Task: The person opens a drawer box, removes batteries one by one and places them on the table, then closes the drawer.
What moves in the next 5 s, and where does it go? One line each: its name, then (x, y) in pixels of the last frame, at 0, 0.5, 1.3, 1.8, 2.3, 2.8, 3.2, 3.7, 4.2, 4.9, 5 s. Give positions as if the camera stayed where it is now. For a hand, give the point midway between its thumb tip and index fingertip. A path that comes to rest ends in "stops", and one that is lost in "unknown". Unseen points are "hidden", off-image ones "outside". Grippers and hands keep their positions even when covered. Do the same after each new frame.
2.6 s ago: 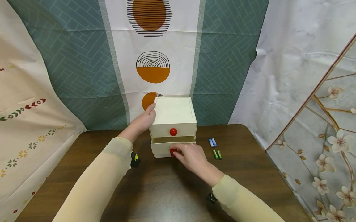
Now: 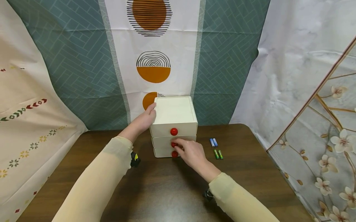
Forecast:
right hand: (171, 145) (170, 150) (172, 155) stops

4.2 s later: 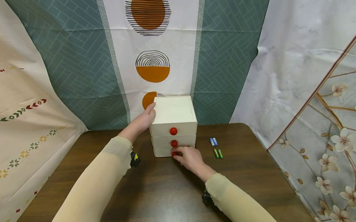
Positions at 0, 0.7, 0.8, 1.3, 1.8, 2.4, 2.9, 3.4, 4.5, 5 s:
cream drawer with red knob: (174, 152) (174, 152) (174, 152) (174, 153) (174, 152) (174, 152) (174, 153) (174, 154) (174, 159) (174, 161)
right hand: (171, 155) (171, 155) (171, 155) (170, 155) (170, 159) (171, 156) (170, 156) (170, 158) (170, 167) (171, 171)

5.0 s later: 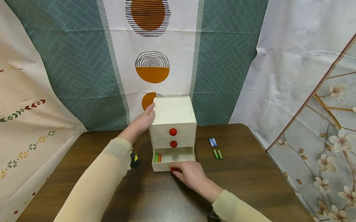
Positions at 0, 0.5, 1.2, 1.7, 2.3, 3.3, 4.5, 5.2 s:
cream drawer with red knob: (174, 162) (174, 162) (173, 164) (174, 166) (174, 167) (174, 168) stops
right hand: (170, 171) (171, 172) (170, 176) (171, 179) (171, 182) (171, 184) (169, 167) (162, 163)

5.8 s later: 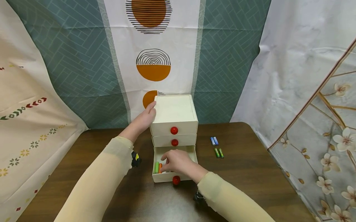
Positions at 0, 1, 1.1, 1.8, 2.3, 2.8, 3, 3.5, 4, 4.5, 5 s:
orange battery: (161, 167) (160, 167) (160, 167) (160, 167) (160, 167) (160, 167) (160, 166) (161, 165) (163, 163) (170, 162) (175, 159)
right hand: (159, 167) (158, 170) (158, 170) (158, 170) (159, 171) (159, 171) (160, 171) (160, 170) (162, 165) (168, 164) (174, 161)

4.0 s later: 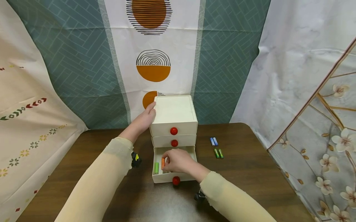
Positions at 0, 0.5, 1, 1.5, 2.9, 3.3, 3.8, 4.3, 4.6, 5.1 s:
orange battery: (163, 163) (169, 163) (175, 160) (183, 161) (206, 160) (213, 162) (219, 166) stops
right hand: (162, 166) (168, 164) (173, 161) (181, 162) (205, 160) (212, 163) (217, 168) stops

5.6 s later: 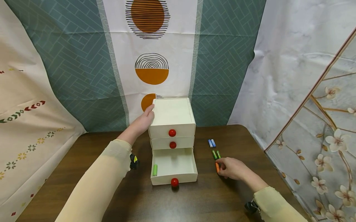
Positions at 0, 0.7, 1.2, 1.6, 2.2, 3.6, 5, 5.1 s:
right hand: (216, 169) (215, 168) (215, 169) (216, 169) (216, 164) (187, 155) (162, 163) (162, 163)

